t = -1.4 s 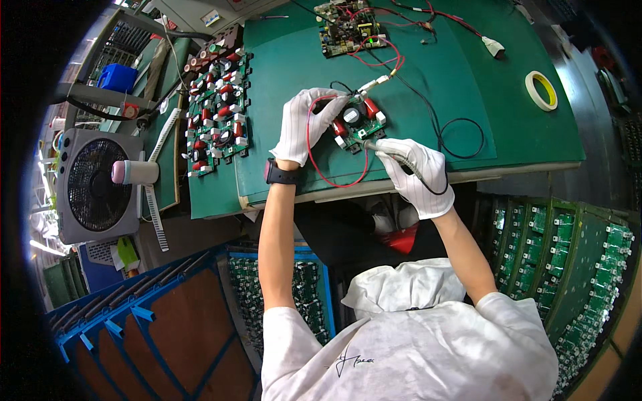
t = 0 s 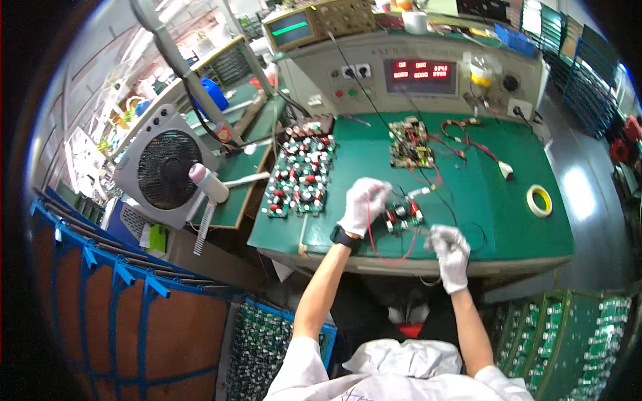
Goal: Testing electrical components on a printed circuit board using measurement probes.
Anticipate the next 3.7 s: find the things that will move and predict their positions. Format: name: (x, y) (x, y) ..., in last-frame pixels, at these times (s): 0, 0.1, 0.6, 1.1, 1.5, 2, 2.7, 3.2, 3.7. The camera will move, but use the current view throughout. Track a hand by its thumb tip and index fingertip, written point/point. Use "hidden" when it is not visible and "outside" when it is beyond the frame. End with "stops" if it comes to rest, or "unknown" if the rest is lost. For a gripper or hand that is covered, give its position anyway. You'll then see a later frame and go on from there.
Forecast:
red test lead: (381, 257) (401, 255) (489, 236) (476, 249) stops
grey probe with black cable: (429, 234) (454, 222) (473, 199) hidden hidden hidden hidden (471, 200) (471, 200)
white connector with red wires: (425, 190) (425, 190) (425, 190) (425, 190) (424, 189) (426, 193) (437, 206) stops
left hand: (388, 190)/(386, 186) (384, 188)/(382, 184) (458, 228)/(459, 219) (403, 193)/(402, 182) (418, 196)/(416, 190) (419, 196)/(416, 191) (393, 198)/(386, 187) (397, 215)/(388, 202) (392, 214)/(385, 203)
right hand: (435, 235)/(433, 229) (457, 220)/(452, 215) (466, 189)/(472, 200) (434, 198)/(435, 188) (426, 194)/(428, 188) (427, 196)/(429, 190) (449, 206)/(444, 191) (466, 257)/(465, 245) (458, 298)/(459, 292)

